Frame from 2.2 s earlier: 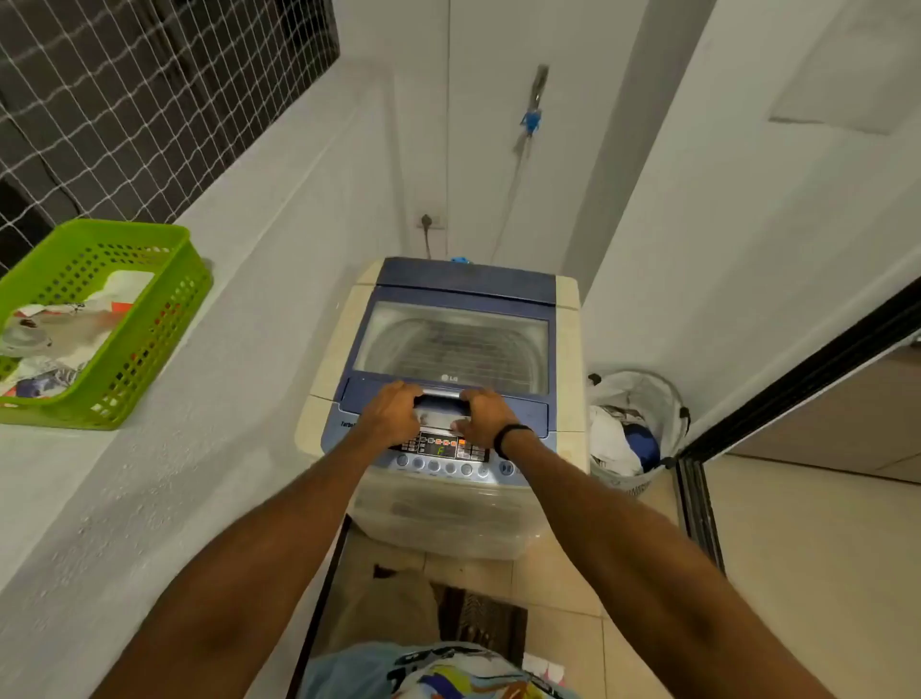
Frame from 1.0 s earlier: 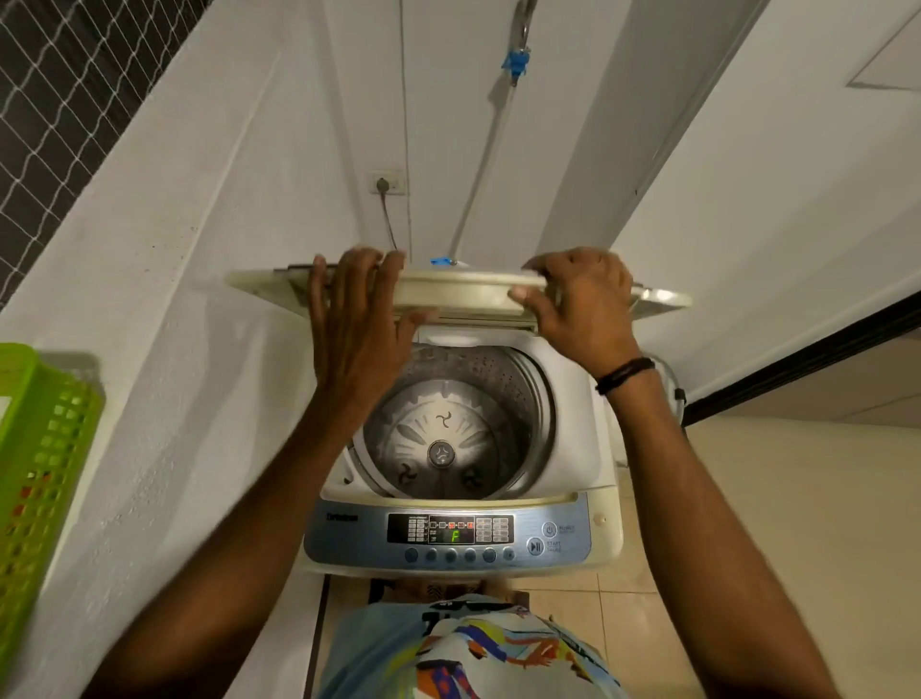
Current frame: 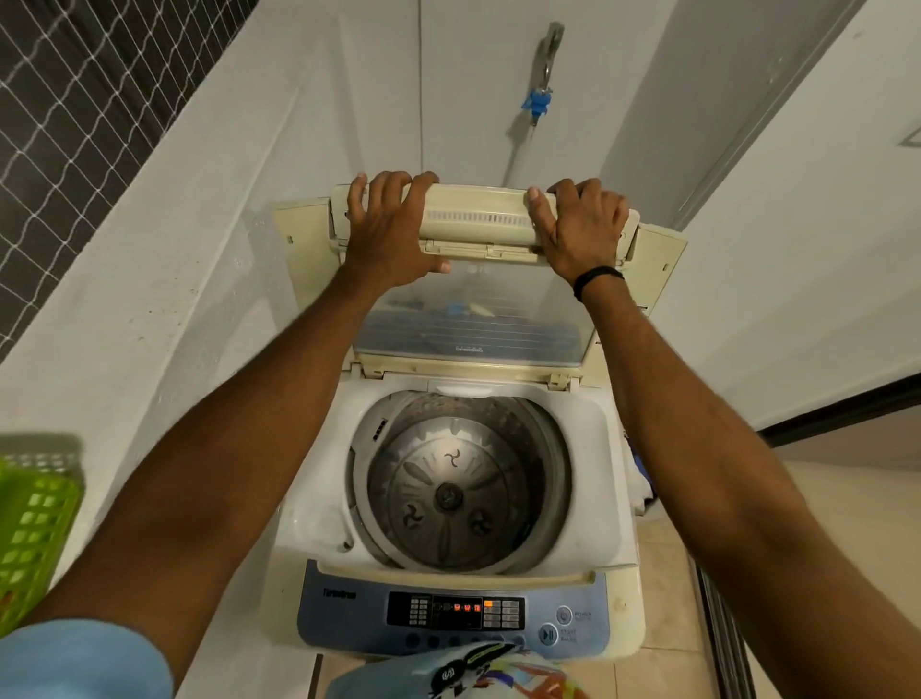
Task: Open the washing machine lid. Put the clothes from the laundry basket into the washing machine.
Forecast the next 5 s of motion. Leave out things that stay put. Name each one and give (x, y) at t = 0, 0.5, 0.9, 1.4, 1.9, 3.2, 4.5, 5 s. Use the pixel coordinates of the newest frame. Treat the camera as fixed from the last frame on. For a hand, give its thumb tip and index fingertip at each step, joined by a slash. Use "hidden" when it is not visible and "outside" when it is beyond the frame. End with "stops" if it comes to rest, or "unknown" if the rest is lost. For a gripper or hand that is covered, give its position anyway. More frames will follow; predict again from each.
washing machine lid: (475, 281) (472, 285) (472, 290) (496, 304) stops
white cloth: (619, 460) (619, 460) (619, 460) (619, 460) (619, 460) (619, 460) (799, 472) (763, 464)
left hand: (455, 262)/(431, 183) (452, 284)/(426, 195) (448, 294)/(419, 195) (497, 360)/(483, 294) (619, 549)/(607, 512) (636, 468)/(636, 475) unknown
right hand: (541, 191)/(555, 203) (543, 214)/(575, 190) (538, 276)/(591, 225) (564, 411)/(574, 386) (675, 538)/(662, 540) (669, 481)/(664, 484) (830, 425)/(807, 441) (793, 452)/(763, 456)

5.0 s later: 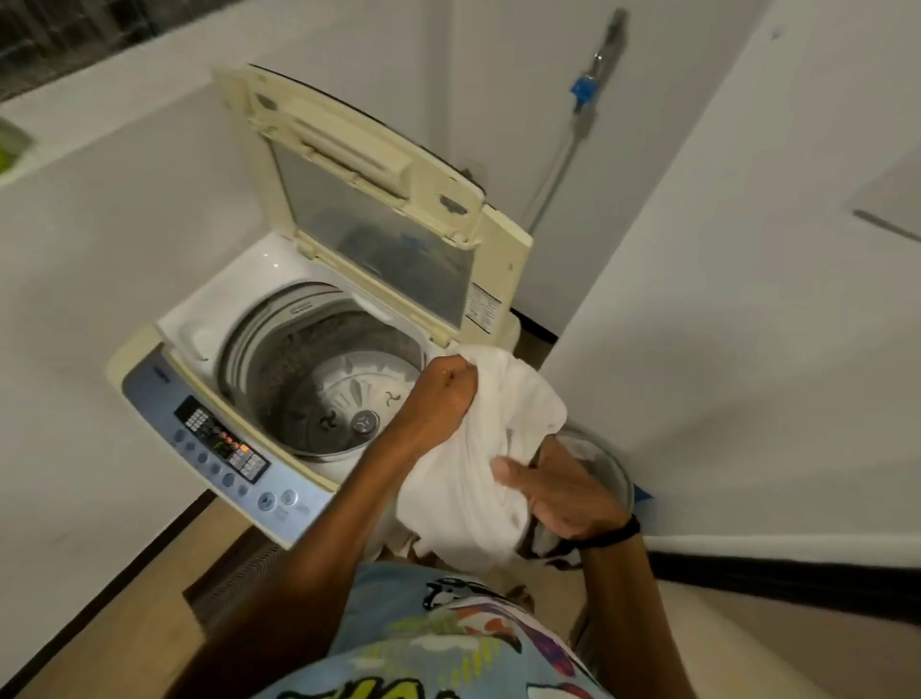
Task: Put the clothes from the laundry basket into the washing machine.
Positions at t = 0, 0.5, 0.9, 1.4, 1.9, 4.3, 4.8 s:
white cloth: (479, 450) (330, 351) (261, 297) (302, 356) (316, 399) stops
light blue jeans: (517, 505) (517, 505) (517, 505) (517, 505) hidden (492, 435) (384, 304)
left hand: (466, 370)/(474, 395) (346, 364)/(332, 312) (311, 325)/(288, 279) (340, 388)/(301, 353) (387, 432)/(386, 419) (421, 443)/(441, 429) unknown
right hand: (481, 434)/(472, 435) (356, 336)/(351, 313) (297, 322)/(324, 290) (342, 367)/(356, 341) (432, 428)/(432, 426) unknown

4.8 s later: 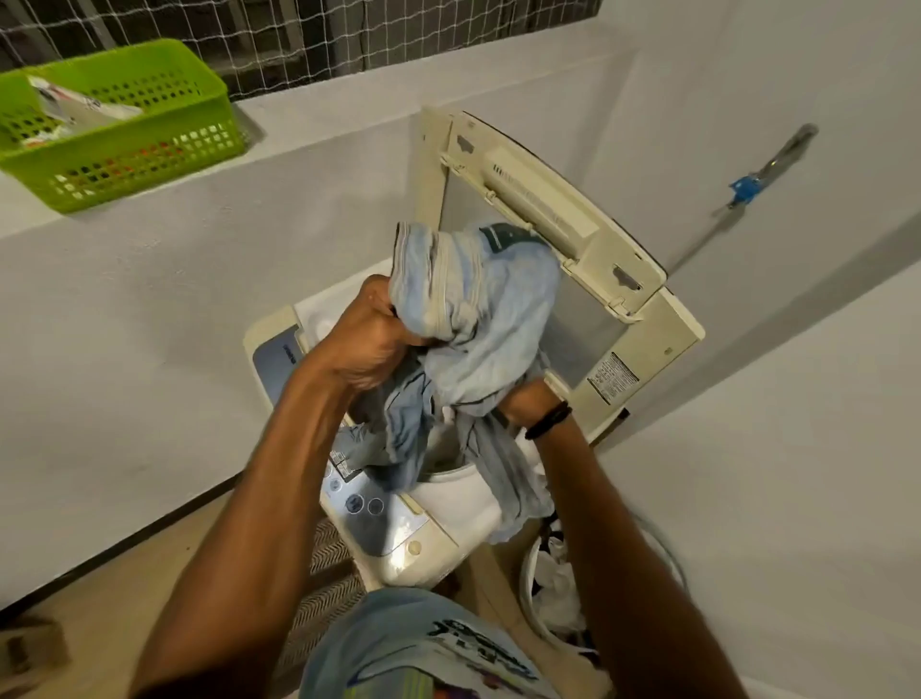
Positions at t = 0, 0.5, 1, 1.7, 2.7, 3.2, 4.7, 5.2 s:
light blue jeans: (573, 366) (497, 268) (469, 321) (436, 398) stops
blue, navy and gray shirt: hidden hidden hidden hidden (601, 599) (625, 598) (534, 293) (470, 357)

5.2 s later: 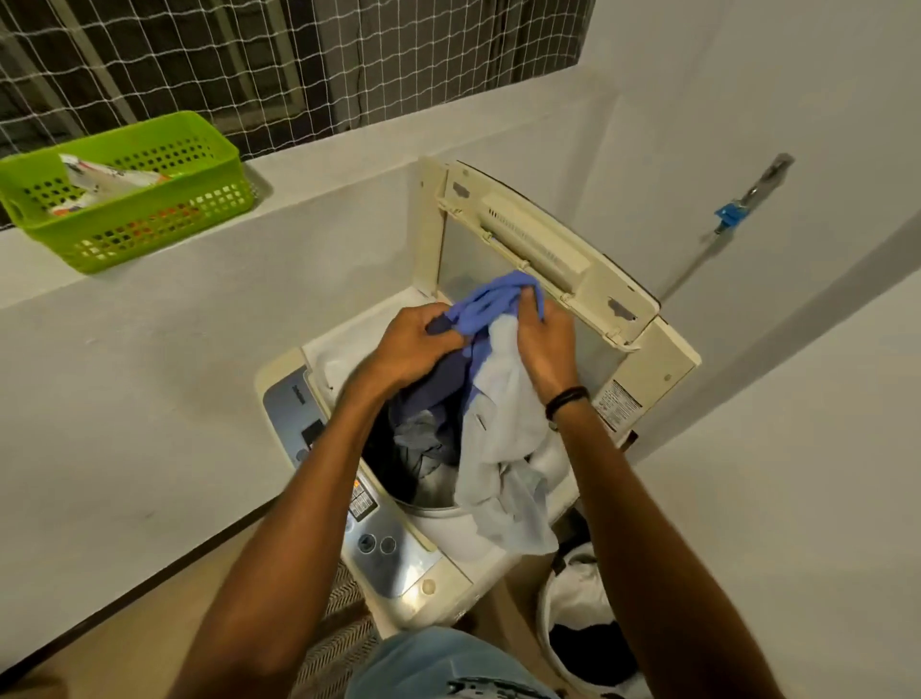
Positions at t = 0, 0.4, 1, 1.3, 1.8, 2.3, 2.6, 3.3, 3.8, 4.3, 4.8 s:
blue, navy and gray shirt: (475, 389) (449, 397) (439, 431) (450, 433) stops
white garment: (577, 595) (577, 595) (577, 595) (577, 595) (577, 595) (580, 588) (585, 593) (615, 599) (471, 401) (425, 467) (425, 467)
left hand: (467, 331)/(458, 327) (432, 287)/(442, 297) (412, 407)/(385, 387) (519, 481)/(513, 479) (601, 607)/(595, 609) (586, 610)/(592, 610) (593, 579)/(587, 596) (669, 542)/(663, 506) (452, 383)/(435, 372) (479, 472)/(468, 465) (631, 550)/(616, 522)
right hand: (524, 285)/(511, 315) (477, 390)/(493, 398) (499, 415)/(514, 411) (552, 479)/(544, 480) (631, 676)/(628, 677) (599, 592)/(607, 609) (619, 603)/(606, 592) (668, 575)/(669, 532) (478, 403)/(499, 365) (519, 481)/(511, 476) (646, 655)/(638, 651)

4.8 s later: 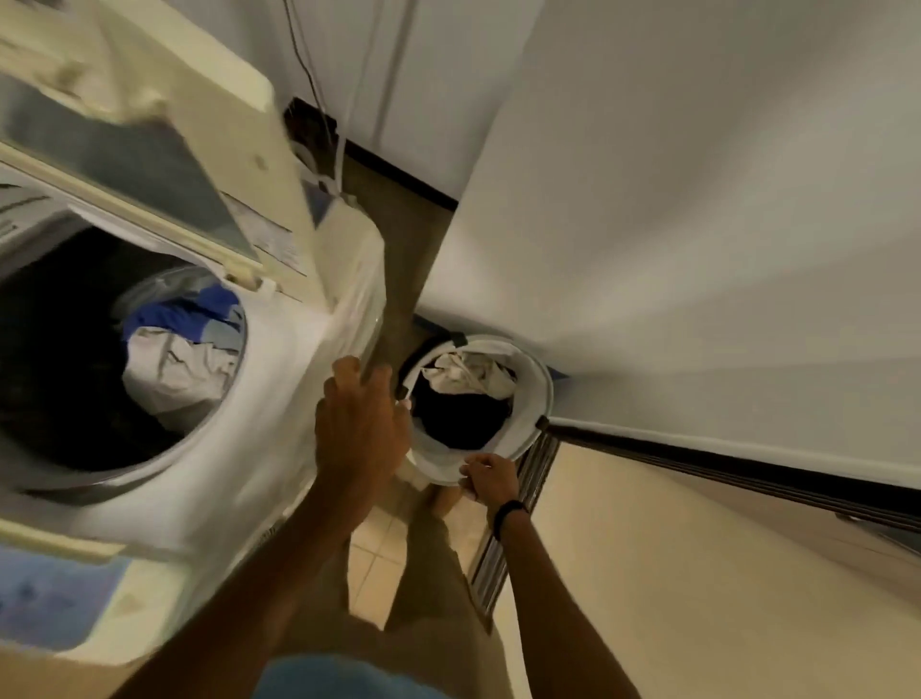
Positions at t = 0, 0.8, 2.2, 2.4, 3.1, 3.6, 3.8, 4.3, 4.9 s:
cream cloth: (469, 375) (472, 373) (400, 423) (252, 412) (155, 378) stops
left hand: (409, 407)/(386, 377) (449, 427)/(452, 420) (375, 464)/(381, 435) outside/(58, 484) (70, 398)/(10, 364) (434, 394)/(424, 376) (457, 405)/(446, 384) (450, 391)/(436, 376) (447, 401)/(438, 384)
right hand: (471, 469)/(463, 469) (484, 401)/(490, 404) (389, 472)/(395, 434) (211, 467)/(244, 397) (141, 378)/(134, 362) (454, 410)/(448, 403) (479, 420)/(480, 418) (488, 376)/(492, 382) (474, 404)/(477, 408)

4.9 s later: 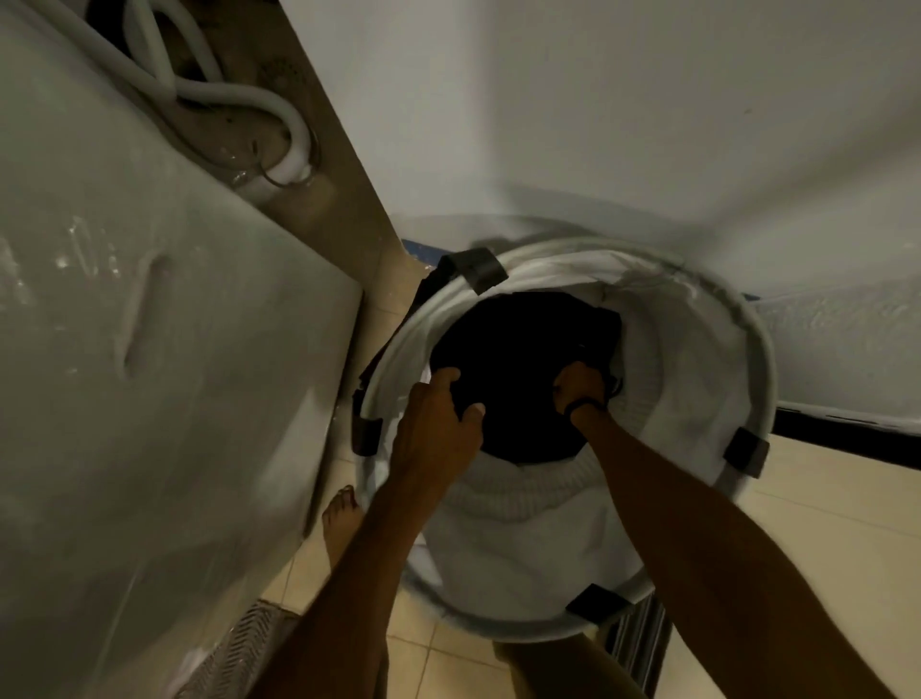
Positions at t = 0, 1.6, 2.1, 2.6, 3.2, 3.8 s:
black pants: (521, 375) hidden hidden hidden outside outside

